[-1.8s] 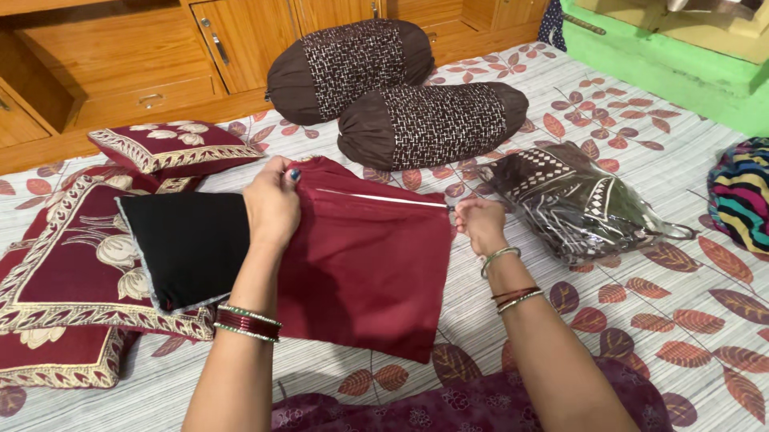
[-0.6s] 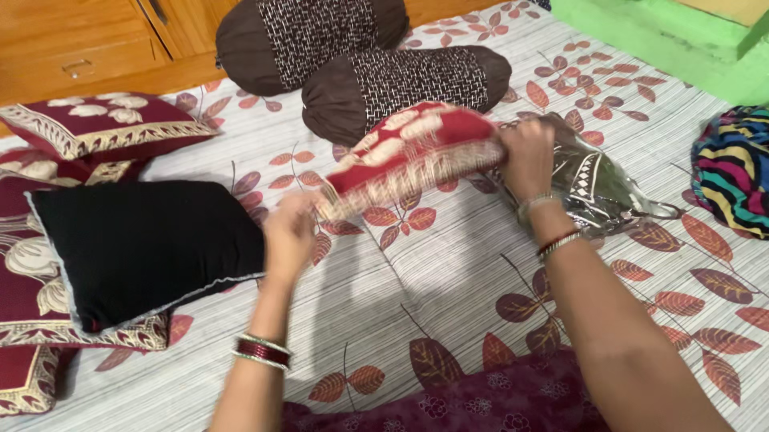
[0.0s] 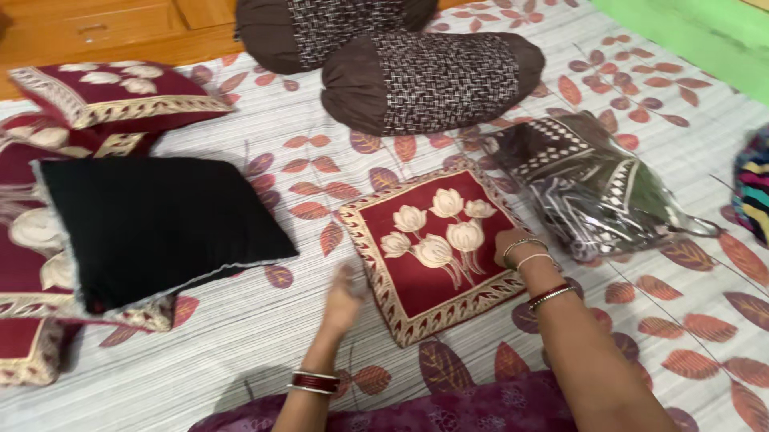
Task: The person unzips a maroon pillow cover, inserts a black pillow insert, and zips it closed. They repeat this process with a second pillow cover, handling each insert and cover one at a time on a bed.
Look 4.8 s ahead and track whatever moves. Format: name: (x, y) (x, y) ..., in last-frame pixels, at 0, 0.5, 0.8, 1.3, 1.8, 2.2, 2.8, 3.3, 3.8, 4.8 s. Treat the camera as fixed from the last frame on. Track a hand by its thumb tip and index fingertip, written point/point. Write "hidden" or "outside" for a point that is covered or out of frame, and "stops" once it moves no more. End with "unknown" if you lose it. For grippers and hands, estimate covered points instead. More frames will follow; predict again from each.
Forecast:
black pillow insert: (162, 226) (137, 219) (144, 176) (232, 146) stops
maroon floral cushion cover: (26, 240) (26, 240) (26, 240) (26, 240) (26, 229) (28, 222) (180, 250) (259, 222) (280, 231) (281, 237)
left hand: (369, 287)/(349, 260) (116, 257)/(100, 273) (134, 236)/(115, 225) (208, 210)/(205, 210) (154, 284)/(158, 296) (102, 269)/(102, 281) outside (161, 289)/(77, 235) (230, 294)/(233, 293) (227, 304)/(235, 316)
right hand: (503, 255)/(502, 249) (288, 294)/(298, 262) (261, 209)/(266, 243) (299, 168)/(330, 159) (301, 204)/(307, 204) (311, 233)/(310, 237) (258, 200)/(265, 169) (261, 103)/(263, 78) (276, 230)/(271, 222) (325, 273)/(321, 274)

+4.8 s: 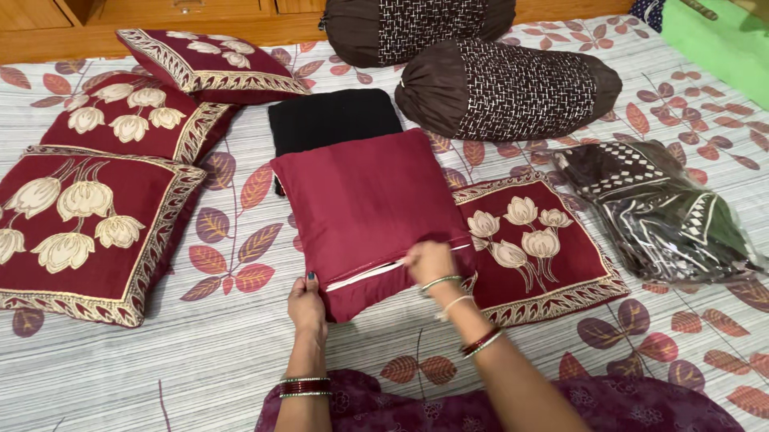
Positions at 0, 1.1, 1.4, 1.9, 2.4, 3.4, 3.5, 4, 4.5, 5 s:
maroon floral cushion cover: (373, 218) (383, 219) (385, 206) (378, 277) (378, 289) (403, 275) (401, 275) (398, 272) (417, 249) (422, 266)
black pillow insert: hidden (404, 263) (394, 196) hidden hidden (378, 202) (383, 205) (372, 214) (347, 219) (415, 199)
left hand: (311, 275)/(318, 287) (326, 291)/(330, 281) (300, 233)/(303, 218) (284, 228)/(278, 202) (263, 257)/(262, 230) (468, 219)/(471, 193) (465, 227)/(474, 198) (466, 208)/(468, 191) (442, 155)/(417, 167) (437, 178)/(425, 162)
right hand: (410, 258)/(406, 259) (475, 271)/(463, 251) (472, 224)/(480, 209) (477, 192)/(480, 178) (475, 233)/(479, 200) (475, 239)/(480, 224) (478, 241)/(489, 218) (506, 230)/(502, 204) (484, 188)/(478, 179) (496, 211)/(494, 181)

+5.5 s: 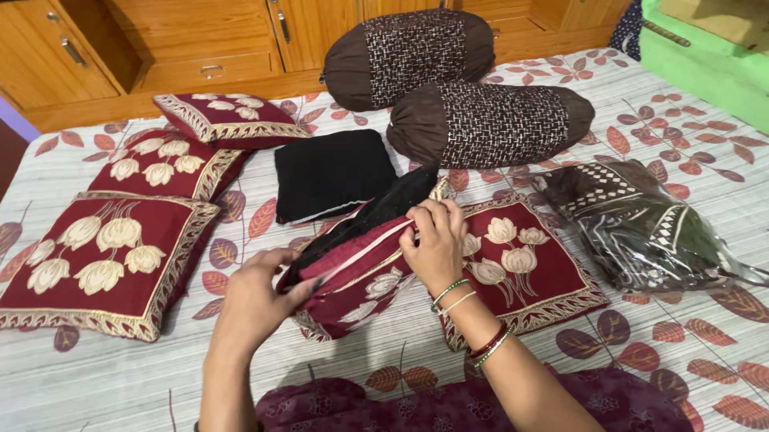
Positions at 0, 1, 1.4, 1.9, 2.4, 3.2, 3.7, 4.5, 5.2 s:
maroon floral cushion cover: (361, 274) (336, 293) (339, 300) (375, 277) (367, 279) (332, 303) (399, 246) (439, 270) (370, 254)
black pillow insert: (361, 224) (355, 219) (377, 226) (394, 228) (373, 228) (335, 255) (351, 233) (353, 239) (288, 228)
left hand: (315, 290)/(296, 257) (290, 280)/(295, 271) (294, 290)/(298, 270) (328, 274)/(322, 265) (369, 210)/(352, 182) (434, 227)/(402, 201) (405, 199)/(386, 193) (346, 218)/(332, 219) (292, 285)/(298, 295)
right hand: (411, 229)/(411, 214) (333, 263)/(328, 237) (318, 270)/(313, 244) (371, 219)/(378, 206) (374, 219)/(378, 201) (449, 216)/(437, 223) (504, 182)/(491, 197) (569, 148)/(563, 176) (431, 258)/(439, 266)

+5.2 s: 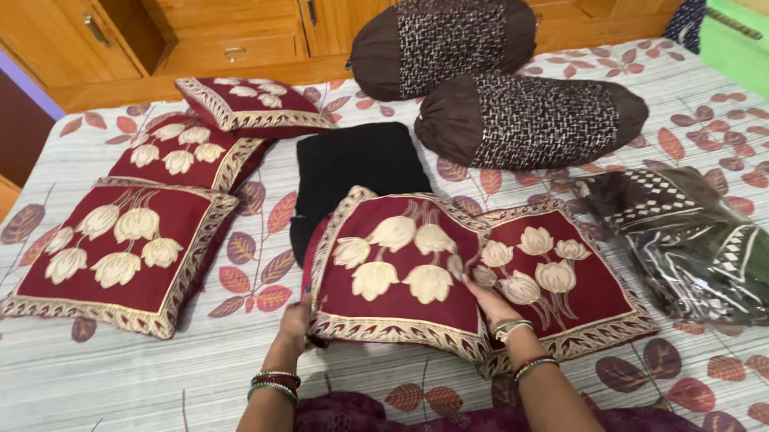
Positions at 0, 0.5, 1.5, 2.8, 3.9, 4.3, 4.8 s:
maroon floral cushion cover: (396, 266) (426, 259) (453, 248) (500, 258) (470, 254) (484, 271) (440, 322)
black pillow insert: (310, 234) (329, 242) (337, 280) (266, 105) (309, 240) stops
left hand: (312, 296)/(318, 305) (339, 258)/(356, 275) (281, 296)/(297, 303) (134, 79)/(154, 68) (399, 255)/(385, 224) (365, 252)/(377, 219) (415, 269)/(399, 266)
right hand: (464, 277)/(470, 283) (492, 304)/(496, 298) (543, 240)/(551, 245) (562, 275)/(591, 264) (503, 200)/(501, 188) (614, 154)/(608, 167) (421, 306)/(418, 263)

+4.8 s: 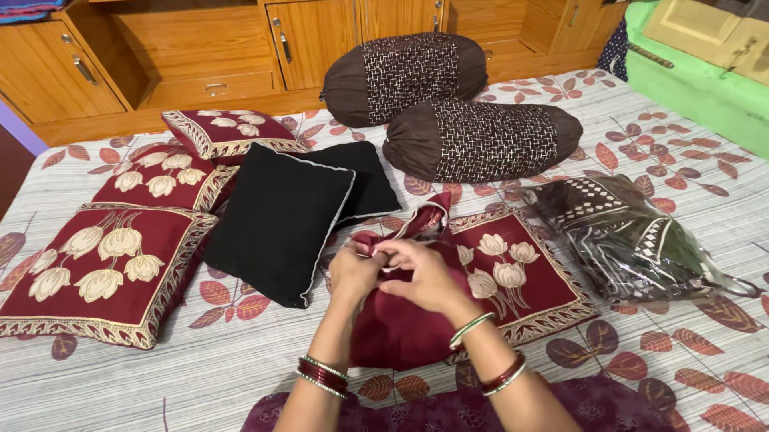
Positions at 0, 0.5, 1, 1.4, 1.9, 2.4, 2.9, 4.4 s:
maroon floral cushion cover: (402, 300) (390, 310) (395, 311) (395, 311) (395, 312) (396, 287) (395, 296) (489, 247)
left hand: (381, 256)/(368, 255) (358, 261)/(359, 237) (391, 269)/(390, 247) (391, 265)/(381, 255) (382, 254)/(378, 253) (308, 248)/(303, 244) (320, 254)/(315, 253) (441, 308)/(448, 303)
right hand: (384, 284)/(381, 248) (392, 280)/(388, 253) (393, 258)/(385, 254) (396, 256)/(392, 248) (410, 244)/(411, 237) (502, 214)/(505, 210) (489, 222)/(486, 211) (608, 257)/(601, 248)

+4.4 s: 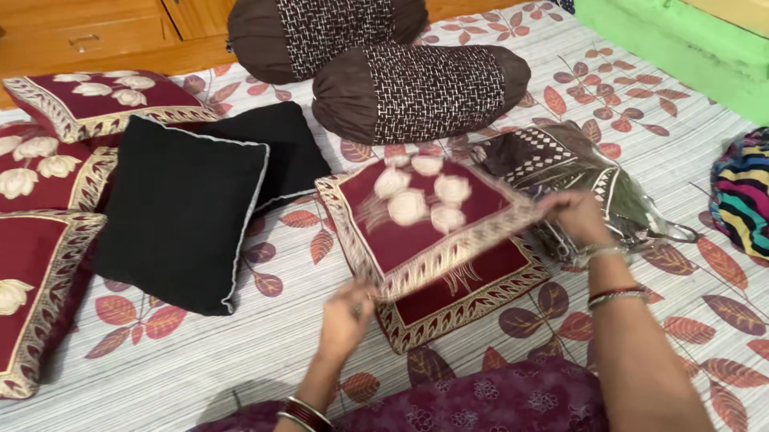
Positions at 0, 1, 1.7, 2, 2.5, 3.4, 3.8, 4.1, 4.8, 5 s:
maroon floral cushion cover: (423, 216) (434, 248) stops
black pillow insert: (180, 210) (180, 210) (158, 219) (169, 193) stops
maroon floral cushion: (24, 294) (24, 294) outside outside outside (253, 321) (251, 305) (256, 303) (242, 318) (235, 314)
left hand: (369, 296)/(377, 288) (266, 297)/(261, 282) outside outside outside (387, 220)/(357, 169) (399, 198)/(370, 184) (405, 200)/(378, 170) (389, 198)/(371, 177) (387, 190)/(371, 173)
right hand: (543, 216)/(536, 208) (364, 241)/(371, 219) (207, 320)/(226, 317) (147, 289)/(159, 244) (234, 223)/(232, 204) (420, 191)/(418, 169) (394, 216)/(401, 208) (400, 216)/(407, 205) (372, 232)/(376, 244) (356, 249)/(361, 259)

